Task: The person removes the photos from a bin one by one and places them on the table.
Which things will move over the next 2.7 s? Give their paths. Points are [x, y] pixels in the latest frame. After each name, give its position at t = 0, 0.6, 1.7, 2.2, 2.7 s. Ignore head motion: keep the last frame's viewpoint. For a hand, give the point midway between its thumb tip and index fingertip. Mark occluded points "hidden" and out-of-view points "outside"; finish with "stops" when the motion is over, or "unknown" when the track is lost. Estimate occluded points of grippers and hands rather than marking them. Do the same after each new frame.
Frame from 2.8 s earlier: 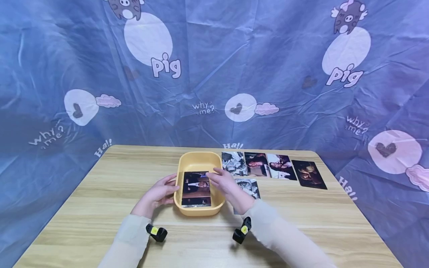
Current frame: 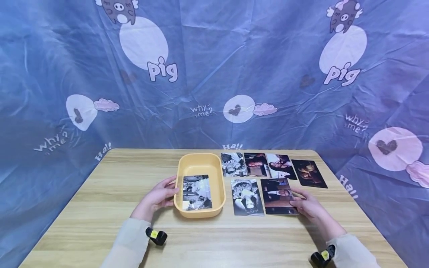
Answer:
right hand: [293, 199] [298, 188] [211, 178] [209, 183] unknown

